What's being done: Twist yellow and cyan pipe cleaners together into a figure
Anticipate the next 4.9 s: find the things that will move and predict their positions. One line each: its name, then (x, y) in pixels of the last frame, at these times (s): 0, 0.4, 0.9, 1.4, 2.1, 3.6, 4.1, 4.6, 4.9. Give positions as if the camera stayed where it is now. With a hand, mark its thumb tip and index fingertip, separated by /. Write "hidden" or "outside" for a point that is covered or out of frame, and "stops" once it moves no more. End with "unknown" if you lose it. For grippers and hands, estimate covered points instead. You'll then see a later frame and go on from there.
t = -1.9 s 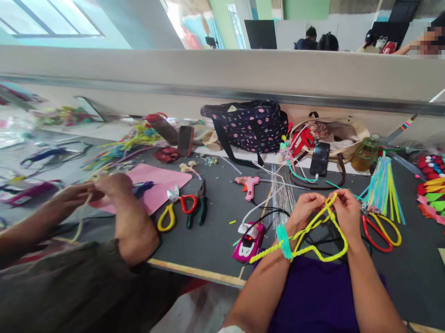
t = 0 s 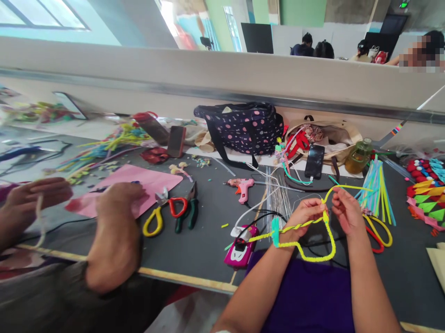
yellow and cyan pipe cleaner figure: (307, 228) (307, 227) (321, 214) (343, 192) (337, 241) (320, 236) stops
bent cyan pipe cleaner: (348, 197) (348, 197) (348, 197) (344, 223) (332, 295) (316, 238) stops
left hand: (327, 208)/(324, 211) (326, 208)/(324, 212) (323, 202)/(327, 205) (307, 197)/(308, 197) (336, 223)/(342, 218) (319, 200)/(317, 202) stops
right hand: (339, 192)/(335, 191) (324, 203)/(322, 200) (347, 196)/(347, 199) (371, 197)/(367, 197) (348, 216)/(342, 212) (326, 202)/(321, 204) (324, 202)/(320, 203) (327, 201)/(323, 194) (327, 201)/(324, 194)

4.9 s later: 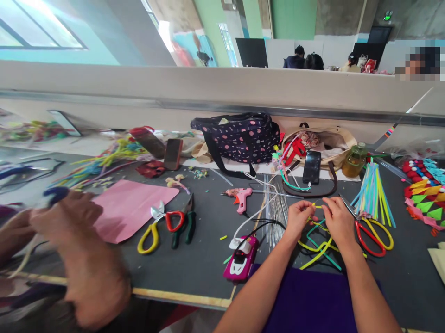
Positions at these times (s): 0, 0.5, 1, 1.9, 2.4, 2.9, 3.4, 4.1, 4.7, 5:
yellow and cyan pipe cleaner figure: (318, 240) (318, 241) (319, 239) (326, 243) (326, 241) (328, 235) (326, 231) (328, 229) (331, 234) (332, 237)
left hand: (317, 207)/(314, 208) (317, 207)/(314, 208) (315, 207)/(312, 207) (319, 213)/(317, 213) (319, 212)/(316, 212) (318, 211)/(315, 211) (318, 209)/(315, 209) (320, 210)/(317, 211) (324, 219)/(321, 222) (325, 220)/(323, 223)
right hand: (326, 206)/(322, 199) (326, 207)/(323, 200) (326, 206)/(325, 196) (326, 208)/(325, 214) (323, 223)/(319, 212) (346, 200)/(343, 199) (343, 199)/(346, 195) (333, 200)/(331, 200) (334, 201)/(335, 204) (332, 201)/(333, 204)

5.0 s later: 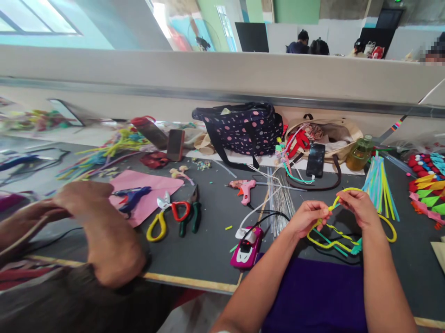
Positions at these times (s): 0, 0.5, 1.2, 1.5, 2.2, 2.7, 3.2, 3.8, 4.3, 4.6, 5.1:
yellow and cyan pipe cleaner figure: (337, 228) (336, 233) (327, 234) (329, 224) (327, 218) (327, 217) (335, 223) (330, 227) (329, 224) (331, 227) (334, 221)
left hand: (330, 213)/(328, 215) (332, 215)/(331, 217) (324, 206)/(317, 209) (325, 208)/(322, 206) (320, 199)/(320, 202) (320, 202)/(318, 201) (320, 201)/(318, 202) (321, 202)/(319, 202) (324, 203)/(321, 204) stops
right hand: (337, 194)/(337, 197) (323, 190)/(327, 199) (307, 205)/(309, 211) (320, 216)/(315, 214) (329, 217)/(327, 215) (328, 218)/(325, 216) (340, 214)/(338, 212) (332, 229)/(333, 233) (335, 217)/(338, 222) (353, 196)/(353, 199) (335, 181)/(337, 184)

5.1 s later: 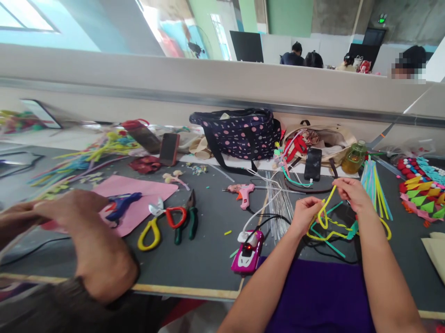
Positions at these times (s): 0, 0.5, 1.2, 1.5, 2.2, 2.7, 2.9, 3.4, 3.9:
yellow and cyan pipe cleaner figure: (334, 220) (335, 217) (328, 213) (322, 206) (332, 213) (332, 213) (330, 215) stops
left hand: (326, 203)/(324, 206) (323, 200)/(320, 203) (313, 193)/(311, 196) (301, 189)/(299, 190) (311, 194)/(309, 195) (311, 197)/(311, 192) (310, 195)/(311, 193) (312, 197)/(311, 195) (314, 196)/(311, 196)
right hand: (334, 182)/(335, 185) (382, 180)/(380, 184) (335, 194)/(331, 194) (374, 183)/(369, 183) (314, 199)/(311, 195) (315, 196)/(314, 197) stops

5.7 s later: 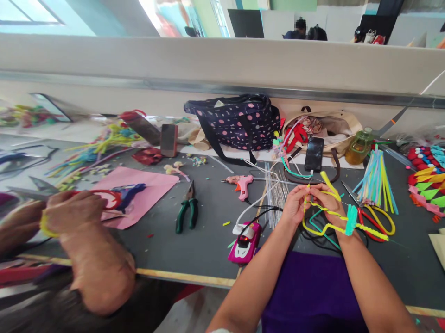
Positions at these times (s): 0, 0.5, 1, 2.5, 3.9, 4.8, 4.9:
yellow and cyan pipe cleaner figure: (332, 212) (329, 213) (330, 211) (314, 207) (300, 203) stops
left hand: (311, 190)/(308, 190) (318, 192)/(314, 191) (317, 191)/(314, 194) (317, 193)/(315, 192) (315, 196)/(315, 195) (317, 195)/(318, 195) (317, 195)/(318, 195)

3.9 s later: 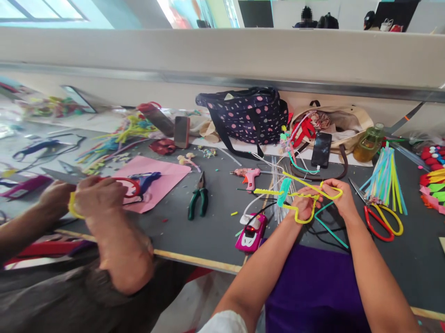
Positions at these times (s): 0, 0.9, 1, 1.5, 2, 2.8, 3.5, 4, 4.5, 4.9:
yellow and cyan pipe cleaner figure: (306, 197) (307, 196) (308, 196) (312, 194) (324, 178) (327, 174) (326, 178) (329, 185) (320, 188) (317, 197)
left hand: (321, 191)/(321, 190) (323, 190)/(324, 190) (324, 190)/(324, 190) (322, 190)/(325, 190) (304, 174)/(325, 183) (315, 179)/(316, 176) (317, 183)/(308, 172) (323, 190)/(317, 173) (332, 197)/(336, 186) (330, 195)/(336, 188)
right hand: (323, 186)/(321, 187) (325, 187)/(323, 187) (325, 186)/(323, 187) (327, 184)/(327, 185) (342, 177)/(342, 177) (347, 175)/(348, 177) (346, 179)/(347, 181) (347, 182)/(347, 186) (334, 185)/(334, 188) (332, 188)/(331, 188)

